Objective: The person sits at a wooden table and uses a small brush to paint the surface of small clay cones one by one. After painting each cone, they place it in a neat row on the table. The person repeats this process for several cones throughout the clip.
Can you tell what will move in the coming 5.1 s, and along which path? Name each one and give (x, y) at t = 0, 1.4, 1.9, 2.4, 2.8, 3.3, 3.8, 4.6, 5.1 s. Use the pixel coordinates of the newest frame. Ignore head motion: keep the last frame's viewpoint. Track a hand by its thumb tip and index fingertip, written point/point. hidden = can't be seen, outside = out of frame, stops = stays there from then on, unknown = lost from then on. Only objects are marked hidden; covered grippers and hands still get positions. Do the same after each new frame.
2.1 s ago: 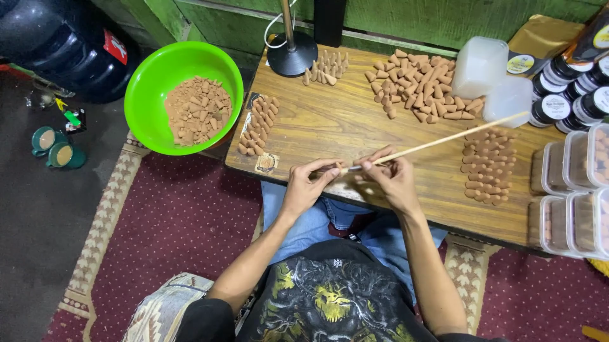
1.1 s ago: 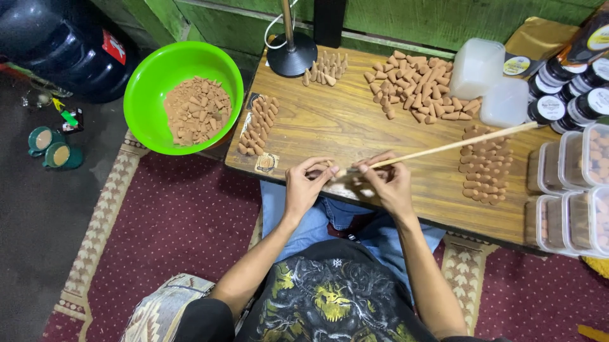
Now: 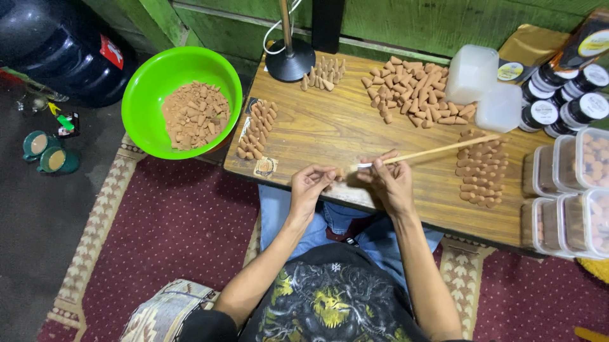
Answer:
long wooden paintbrush: (424, 153) (438, 137) (439, 144) (442, 146) (439, 142) (437, 143) (439, 140) (437, 143) (375, 140)
small brown clay cone: (339, 175) (344, 174) (344, 176) (343, 176) (348, 179) (344, 180) (342, 175) (343, 170) (325, 155)
left hand: (334, 172)/(333, 167) (346, 179)/(347, 168) (347, 184)/(341, 169) (344, 183)/(341, 173) (349, 188)/(348, 178) (349, 188)/(345, 177) (345, 183)/(345, 174) (345, 179)/(342, 170) (326, 158)/(330, 147)
right hand: (377, 162)/(379, 160) (370, 159)/(374, 153) (369, 161)/(373, 155) (372, 160)/(376, 156) (367, 166)/(372, 160) (371, 165)/(376, 160) (368, 160)/(373, 156) (368, 158)/(372, 154) (369, 185)/(376, 165)

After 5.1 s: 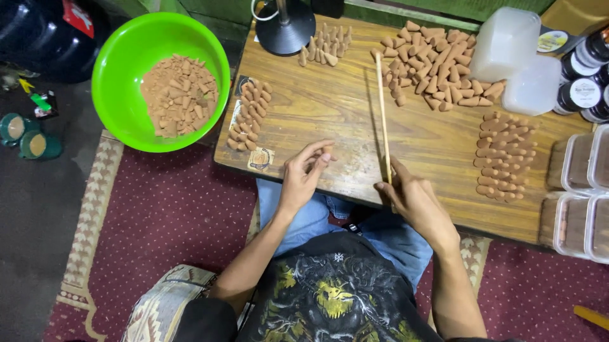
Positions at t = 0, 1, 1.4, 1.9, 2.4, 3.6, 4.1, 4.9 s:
long wooden paintbrush: (384, 128) (377, 110) stops
small brown clay cone: (327, 151) (308, 149) (290, 128) (228, 156) (229, 154) (233, 152) stops
left hand: (328, 154)/(333, 141) (301, 148)/(297, 142) (245, 137)/(235, 131) (215, 154)/(211, 151) (221, 153)/(216, 149) (228, 152)/(219, 149) (229, 155)/(220, 152) (222, 164)/(228, 153)
right hand: (377, 184)/(385, 159) (307, 151)/(307, 138) (288, 124)/(288, 115) (230, 153)/(227, 150) (232, 151)/(233, 148) (244, 147)/(242, 141) (258, 151)/(263, 140) (266, 145)/(271, 144)

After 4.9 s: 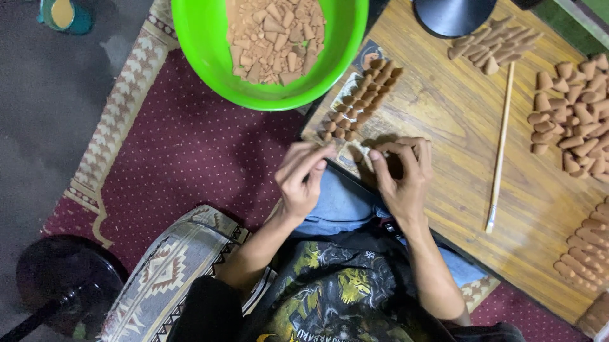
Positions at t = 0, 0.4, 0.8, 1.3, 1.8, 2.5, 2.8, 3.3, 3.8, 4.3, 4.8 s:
long wooden paintbrush: (501, 146) (501, 146) (501, 146) (501, 146) (501, 146) (516, 168) outside outside outside outside outside
small brown clay cone: hidden hidden (606, 167) (580, 173) (530, 203) (469, 192) (467, 205) (472, 209) (469, 211) (474, 209) (476, 204)
left hand: (322, 159)/(331, 147) (459, 177)/(462, 180) (555, 180)/(563, 176) (575, 180)/(576, 173) (525, 217)/(546, 187) (463, 205)/(473, 180) (454, 217)/(471, 192) (460, 219)/(473, 193) (457, 224)/(472, 199) (462, 221)/(477, 196) (464, 201)/(475, 192)
right hand: (374, 150)/(380, 150) (470, 176)/(459, 191) (567, 190)/(578, 190) (566, 174)/(585, 178) (513, 209)/(514, 205) (501, 227)/(499, 209) (518, 217)/(520, 208) (496, 204)/(516, 197) (494, 201)/(513, 195) (504, 199)/(519, 196) (514, 196)/(527, 195)

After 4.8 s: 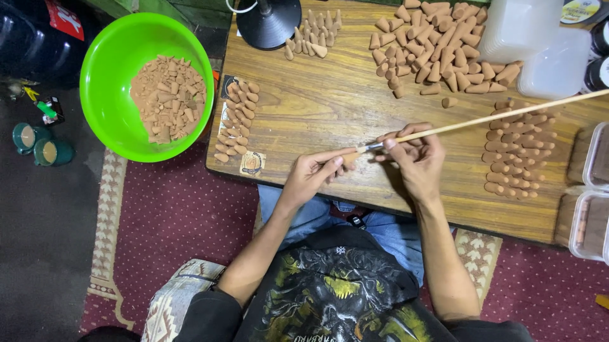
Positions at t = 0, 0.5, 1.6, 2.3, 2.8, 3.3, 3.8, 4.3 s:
long wooden paintbrush: (485, 120) (481, 123) (470, 125) (471, 124) (480, 129) (490, 148) stops
left hand: (340, 162)/(352, 151) (346, 165)/(346, 151) (340, 158)/(349, 148) (340, 157)/(350, 148) (347, 164)/(347, 151) (350, 162)/(344, 149) (348, 156)/(342, 150) (350, 154)/(354, 142)

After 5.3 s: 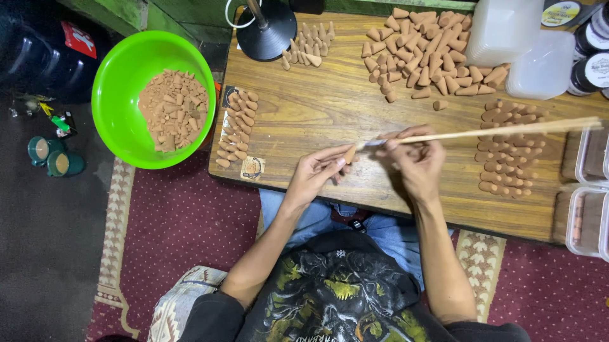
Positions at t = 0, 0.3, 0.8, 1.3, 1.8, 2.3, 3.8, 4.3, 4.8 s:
long wooden paintbrush: (478, 133) (485, 142) (488, 133) (465, 127) (467, 128) (479, 148) (450, 130) (460, 133) (463, 136)
right hand: (390, 142)/(401, 137) (396, 141)/(406, 136) (394, 133)/(404, 128) (391, 142)/(402, 135) (385, 142)/(396, 137) (388, 145)/(400, 140) (377, 160)/(386, 155) (380, 147)/(385, 142) (388, 143)/(392, 137)

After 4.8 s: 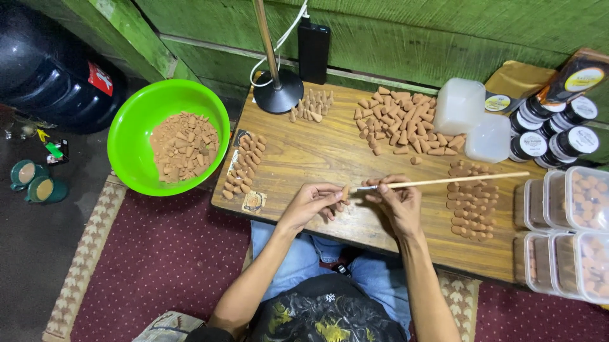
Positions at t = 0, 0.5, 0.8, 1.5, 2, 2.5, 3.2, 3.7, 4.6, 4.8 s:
long wooden paintbrush: (439, 181) (424, 163) (426, 158) (415, 158) (421, 160) (435, 168) (444, 173) (439, 154) stops
small brown clay cone: (344, 193) (338, 195) (336, 193) (335, 192) (335, 190) (336, 190) (341, 192) (339, 182) stops
left hand: (341, 196)/(346, 192) (335, 198)/(341, 193) (333, 195)/(340, 190) (334, 199)/(340, 192) (334, 196)/(340, 189) (335, 194)/(342, 189) (339, 193)/(345, 188) (340, 188)/(338, 181) stops
right hand: (380, 184)/(382, 180) (360, 193)/(360, 187) (366, 176)/(364, 172) (360, 187)/(360, 181) (367, 182)/(364, 176) (379, 176)/(375, 172) (385, 170)/(378, 171) (378, 165)/(373, 171) (383, 161)/(381, 160) (384, 159)/(382, 158)

